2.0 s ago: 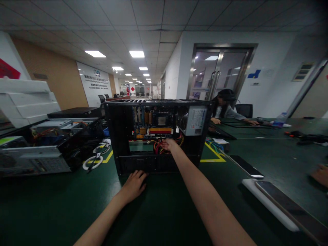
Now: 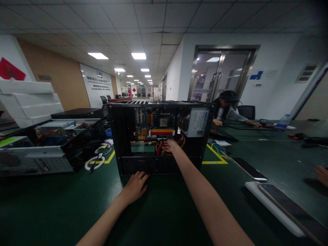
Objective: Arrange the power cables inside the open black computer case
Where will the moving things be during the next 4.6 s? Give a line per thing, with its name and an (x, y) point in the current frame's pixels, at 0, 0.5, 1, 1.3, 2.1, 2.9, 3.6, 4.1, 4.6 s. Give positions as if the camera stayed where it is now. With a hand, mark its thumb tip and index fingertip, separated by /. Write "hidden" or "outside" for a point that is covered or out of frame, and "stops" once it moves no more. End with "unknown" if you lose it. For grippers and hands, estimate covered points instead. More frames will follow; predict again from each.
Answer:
multicolored power cable bundle: (163, 148) (163, 148) (164, 150) (168, 150) (172, 149) (172, 149) (171, 149) stops
right hand: (165, 142)/(164, 142) (165, 142)/(164, 142) (162, 146)/(162, 146) (166, 147)/(166, 147) (184, 181)/(179, 181) (182, 181)/(172, 179) (162, 149)/(157, 150) (161, 158)/(160, 157) (161, 160)/(161, 162)

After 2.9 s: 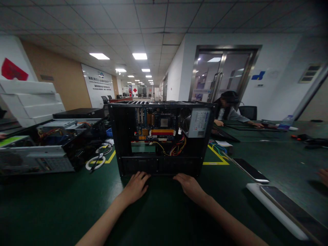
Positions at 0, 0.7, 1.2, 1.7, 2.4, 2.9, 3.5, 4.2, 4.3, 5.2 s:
multicolored power cable bundle: (172, 150) (172, 149) (170, 150) (170, 150) (167, 151) (164, 149) stops
right hand: (183, 182)/(172, 180) (162, 150)/(158, 151) (162, 158)/(161, 158) (162, 160)/(162, 162) (160, 153)/(160, 154) (165, 146)/(164, 146) (166, 145)/(165, 144) (166, 144)/(166, 143) stops

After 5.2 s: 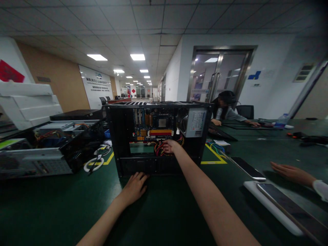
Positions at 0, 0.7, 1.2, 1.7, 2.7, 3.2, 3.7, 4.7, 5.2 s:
multicolored power cable bundle: (162, 148) (162, 149) (167, 150) (171, 150) (171, 150) (171, 150) (169, 150) (165, 151) (162, 150)
right hand: (163, 142)/(163, 144) (164, 143)/(163, 144) (165, 145)/(165, 146) (185, 152)/(182, 151) (182, 153)/(178, 152) (162, 152)/(160, 153) (158, 158)/(158, 158) (158, 156)/(159, 157) (162, 146)/(162, 146)

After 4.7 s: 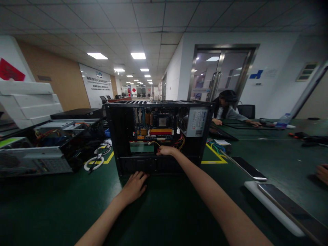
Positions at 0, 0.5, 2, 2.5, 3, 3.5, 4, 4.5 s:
right hand: (158, 155)/(159, 156) (162, 145)/(163, 145) unknown

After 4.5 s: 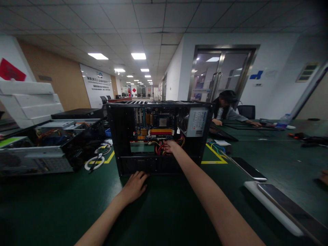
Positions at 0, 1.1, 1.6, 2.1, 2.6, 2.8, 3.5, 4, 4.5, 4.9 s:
multicolored power cable bundle: (162, 148) (171, 149) (171, 149) (171, 149) (171, 149) (171, 148) (170, 149) (166, 149) (163, 149) (163, 148)
right hand: (164, 142)/(164, 143) (175, 147)/(173, 146) (187, 156)/(183, 156) (184, 157)/(181, 156) (163, 150)/(161, 151) (158, 154)/(157, 154) (160, 160)/(160, 162) (159, 155)/(160, 155) (163, 145)/(163, 145) (164, 144)/(163, 143)

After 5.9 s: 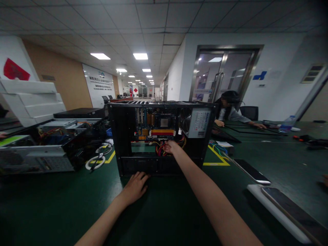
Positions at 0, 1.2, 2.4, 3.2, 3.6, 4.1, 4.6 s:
multicolored power cable bundle: (163, 148) (164, 148) (163, 149) (170, 151) stops
right hand: (165, 143)/(166, 142) (165, 142)/(165, 142) (163, 143)/(164, 144) (169, 153)/(170, 155) (179, 153)/(178, 154) (183, 155)/(181, 158) (176, 152)/(174, 153)

